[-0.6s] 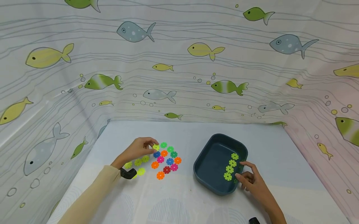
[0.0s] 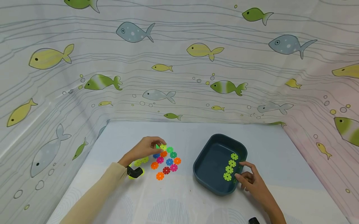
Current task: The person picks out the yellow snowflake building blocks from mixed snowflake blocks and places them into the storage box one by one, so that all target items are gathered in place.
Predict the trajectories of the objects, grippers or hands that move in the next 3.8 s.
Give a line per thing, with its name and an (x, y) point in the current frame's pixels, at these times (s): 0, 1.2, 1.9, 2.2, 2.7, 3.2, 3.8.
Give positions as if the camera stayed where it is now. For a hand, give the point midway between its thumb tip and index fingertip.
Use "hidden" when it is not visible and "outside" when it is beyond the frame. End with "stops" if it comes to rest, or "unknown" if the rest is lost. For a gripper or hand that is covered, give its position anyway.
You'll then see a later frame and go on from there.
yellow snowflake block: (163, 147) (180, 147) (188, 146) (192, 146) (202, 149) (210, 152) (217, 156)
left hand: (161, 149) (177, 148) (185, 148) (190, 147) (200, 150) (207, 155) (216, 159)

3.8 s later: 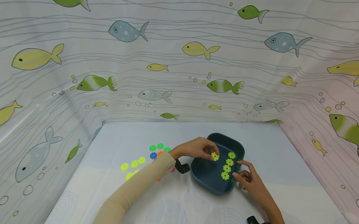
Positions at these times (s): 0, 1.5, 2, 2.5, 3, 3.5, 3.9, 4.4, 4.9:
yellow snowflake block: (215, 156) (223, 178) (223, 182) stops
left hand: (214, 159) (221, 180) (221, 183) (221, 184) (221, 183) (219, 174) (213, 167) (198, 158) (172, 152)

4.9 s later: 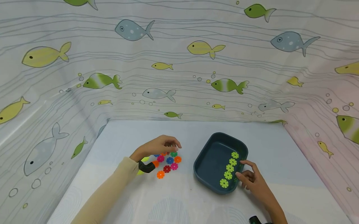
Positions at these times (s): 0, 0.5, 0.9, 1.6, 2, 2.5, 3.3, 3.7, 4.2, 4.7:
yellow snowflake block: (146, 158) (146, 158) (146, 158) (146, 158) (146, 158) (146, 158) (146, 159) (147, 156) (151, 154) (155, 153)
left hand: (175, 150) (155, 152) (147, 154) (142, 159) (142, 159) (142, 159) (143, 158) (144, 156) (148, 155) (152, 154)

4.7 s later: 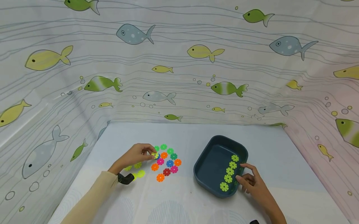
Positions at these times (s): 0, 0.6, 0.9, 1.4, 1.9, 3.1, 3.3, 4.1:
yellow snowflake block: (155, 155) (162, 154) (166, 153) (173, 152) (180, 152) (195, 150) (197, 149) (210, 149)
left hand: (152, 157) (159, 156) (163, 154) (169, 153) (177, 153) (192, 151) (194, 150) (207, 150)

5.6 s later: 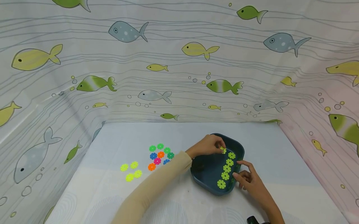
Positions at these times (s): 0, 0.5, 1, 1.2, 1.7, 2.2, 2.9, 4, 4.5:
left hand: (222, 151) (224, 152) (223, 152) (224, 153) (223, 153) (224, 154) (227, 154) (211, 156) (198, 157)

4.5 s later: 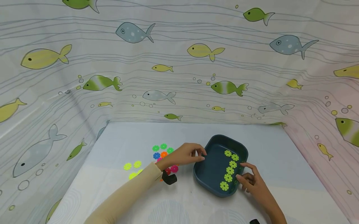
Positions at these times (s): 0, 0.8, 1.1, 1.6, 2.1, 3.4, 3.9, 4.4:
left hand: (202, 158) (178, 159) (171, 161) (159, 160) (144, 162) (127, 167) stops

